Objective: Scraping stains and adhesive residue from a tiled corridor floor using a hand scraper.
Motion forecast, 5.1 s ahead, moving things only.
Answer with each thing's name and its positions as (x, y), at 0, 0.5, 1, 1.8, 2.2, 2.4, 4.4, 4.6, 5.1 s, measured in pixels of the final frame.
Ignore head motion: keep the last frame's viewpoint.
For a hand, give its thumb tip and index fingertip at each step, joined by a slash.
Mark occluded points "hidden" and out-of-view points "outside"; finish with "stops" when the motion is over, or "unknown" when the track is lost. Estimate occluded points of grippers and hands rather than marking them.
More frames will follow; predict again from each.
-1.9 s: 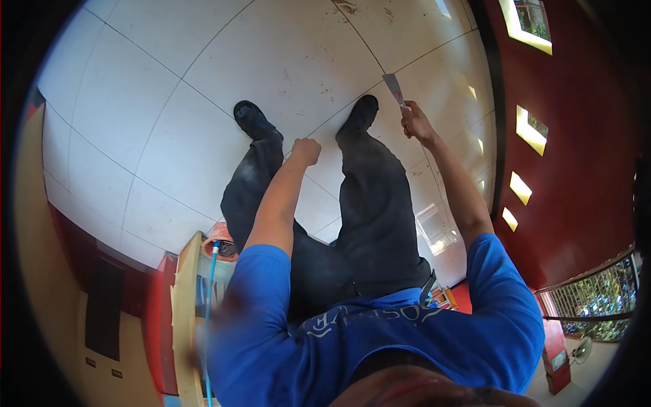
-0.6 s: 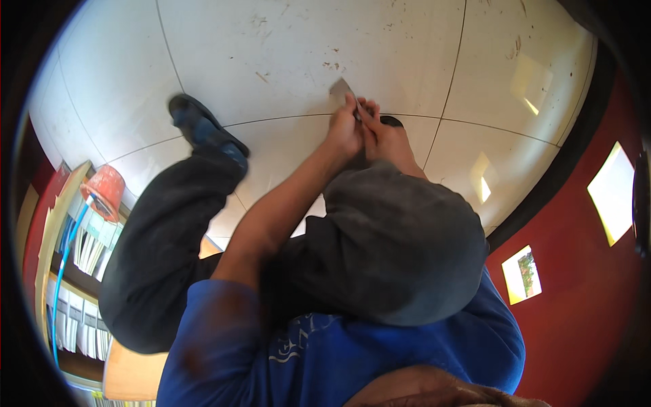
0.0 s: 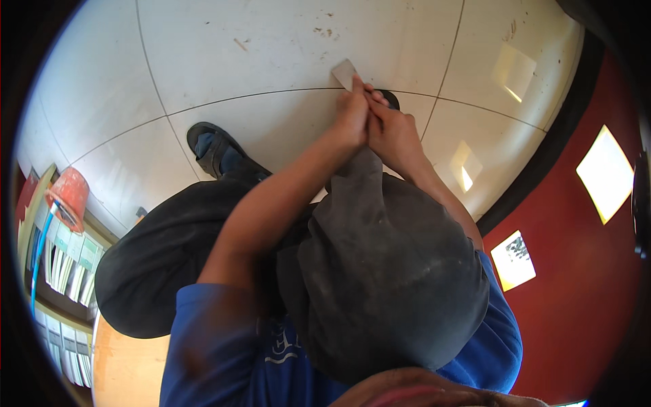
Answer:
metal hand scraper: (359, 89) (324, 72) (345, 52) (342, 50) (346, 37) (348, 48) (272, 57) (262, 22) (324, 29)
left hand: (354, 74)/(369, 88) (328, 60)/(343, 72) (343, 46)/(357, 60) (339, 42)/(353, 52) (338, 29)/(360, 35) (342, 41)/(361, 47) (276, 34)/(287, 35) (263, 13)/(276, 13) (328, 7)/(335, 10)
right hand: (367, 109)/(359, 95) (340, 97)/(332, 86) (355, 75)/(348, 63) (348, 74)/(342, 59) (358, 69)/(354, 55) (366, 74)/(364, 64) (273, 67)/(270, 54) (267, 40)/(268, 38) (332, 36)/(328, 31)

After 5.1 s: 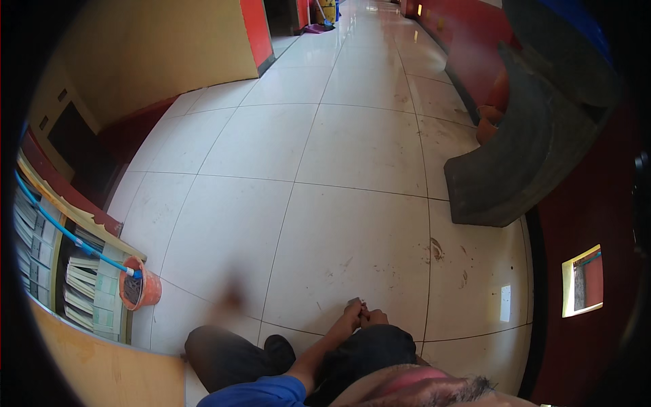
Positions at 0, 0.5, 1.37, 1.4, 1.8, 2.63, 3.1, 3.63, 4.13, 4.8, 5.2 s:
metal hand scraper: (359, 308) (381, 299) (453, 289) (453, 294) (426, 324) (358, 283) (359, 289) (354, 276) (403, 316) (450, 326) (472, 351)
left hand: (363, 297)/(366, 299) (377, 286)/(385, 293) (366, 292)/(360, 276) (342, 282)/(329, 272) (395, 296)/(395, 278) (351, 281)/(376, 291) (360, 282)/(365, 281) (356, 272)/(364, 276) (406, 314)/(409, 319) (323, 260)/(308, 252) (437, 301)/(440, 284)
right hand: (362, 310)/(361, 308) (382, 302)/(383, 302) (453, 298)/(453, 291) (455, 303)/(455, 295) (431, 330)/(430, 326) (363, 288)/(362, 286) (362, 289)/(361, 287) (366, 288)/(364, 282) (408, 323)/(405, 321) (453, 335)/(451, 330) (475, 359)/(477, 354)

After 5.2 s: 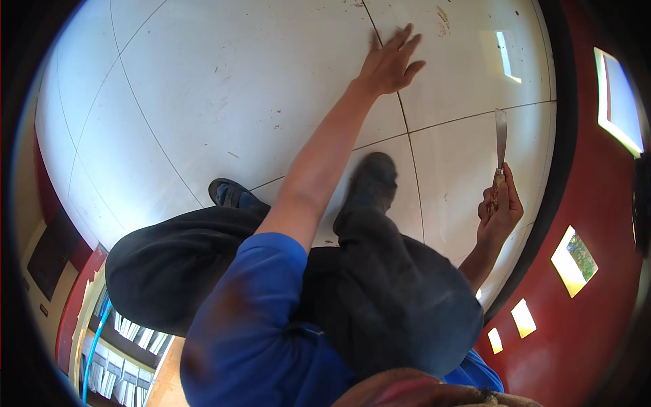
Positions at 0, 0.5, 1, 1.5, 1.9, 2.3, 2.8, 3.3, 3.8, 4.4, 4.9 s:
metal hand scraper: (500, 163) (467, 85) (329, 131) (315, 134) (309, 129) (294, 123) (305, 127) (302, 139) (299, 136) (295, 129) (295, 118)
left hand: (420, 64)/(415, 34) (419, 117)/(416, 99) (310, 122)/(334, 117) (308, 124)/(322, 126) (307, 124)/(321, 125) (297, 118)/(311, 121) (300, 115)/(313, 121) (297, 128)/(307, 133) (303, 130)/(311, 133) (305, 121)/(313, 125) (305, 114)/(312, 116)
right hand: (507, 181)/(508, 167) (479, 108)/(476, 91) (339, 147)/(331, 134) (324, 151)/(318, 143) (316, 144)/(313, 141) (316, 143)/(311, 138) (312, 145)/(312, 143) (308, 158)/(309, 158) (309, 156)/(310, 158) (309, 146)/(310, 148) (307, 136)/(310, 137)

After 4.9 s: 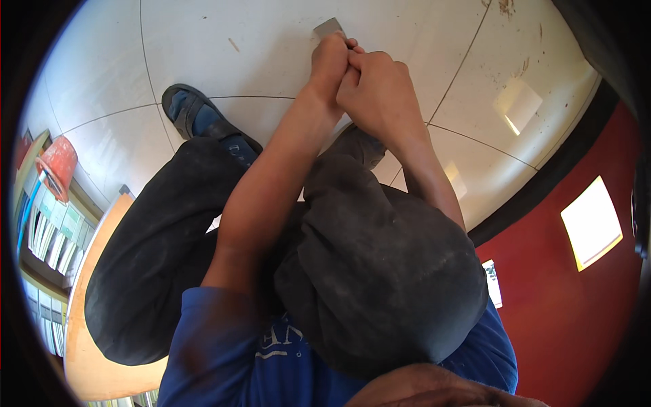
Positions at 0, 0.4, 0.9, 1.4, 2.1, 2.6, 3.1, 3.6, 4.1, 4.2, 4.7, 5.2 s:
metal hand scraper: (342, 43) (351, 67) (327, 52) (276, 56) (233, 48) (275, 62) (232, 33) (226, 24) (232, 63) (202, 77) (218, 98) (228, 20)
left hand: (346, 44)/(356, 51) (351, 53)/(360, 62) (331, 48)/(343, 62) (272, 39)/(283, 48) (246, 39)/(251, 49) (276, 50)/(287, 58) (248, 26)/(255, 27) (239, 14)/(250, 15) (230, 43)/(244, 50) (202, 66)/(213, 72) (217, 82)/(228, 86) (240, 7)/(252, 10)
right hand: (356, 75)/(349, 75) (355, 89)/(351, 89) (342, 94)/(337, 87) (285, 99)/(289, 84) (242, 88)/(252, 82) (270, 92)/(278, 89) (234, 63)/(247, 61) (231, 44)/(245, 46) (232, 80)/(240, 77) (219, 100)/(228, 97) (223, 121)/(231, 119) (225, 44)/(236, 36)

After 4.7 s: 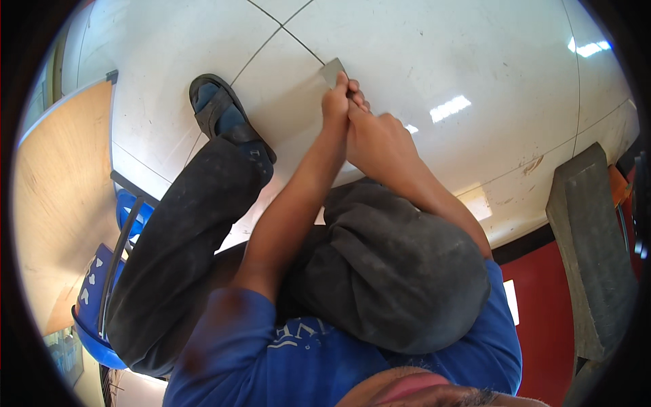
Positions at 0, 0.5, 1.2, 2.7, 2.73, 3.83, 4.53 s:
metal hand scraper: (344, 85) (431, 55) (415, 78) (458, 109) (462, 106) (499, 68) (488, 28)
left hand: (340, 64)/(352, 81) (435, 49)/(440, 63) (415, 66)/(421, 87) (460, 99)/(462, 109) (467, 92)/(468, 103) (491, 77)/(490, 88) (484, 31)/(481, 39)
right hand: (352, 118)/(352, 119) (433, 82)/(428, 76) (417, 127)/(410, 118) (463, 132)/(454, 131) (469, 123)/(459, 123) (491, 102)/(481, 100) (477, 56)/(466, 56)

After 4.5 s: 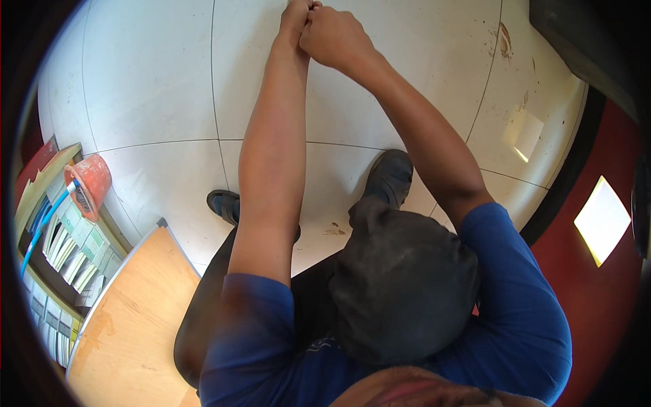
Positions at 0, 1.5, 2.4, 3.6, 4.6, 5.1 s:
metal hand scraper: (308, 6) (363, 130) (391, 108) (514, 208) (531, 216) (504, 255)
left hand: (320, 6)/(324, 14) (361, 114)/(372, 129) (388, 92)/(395, 105) (374, 49)/(345, 30) (411, 154)/(433, 159) (371, 153)/(390, 171)
right hand: (318, 36)/(322, 41) (377, 160)/(375, 159) (392, 132)/(391, 133) (512, 217)/(516, 201) (538, 217)/(542, 199) (501, 263)/(506, 251)

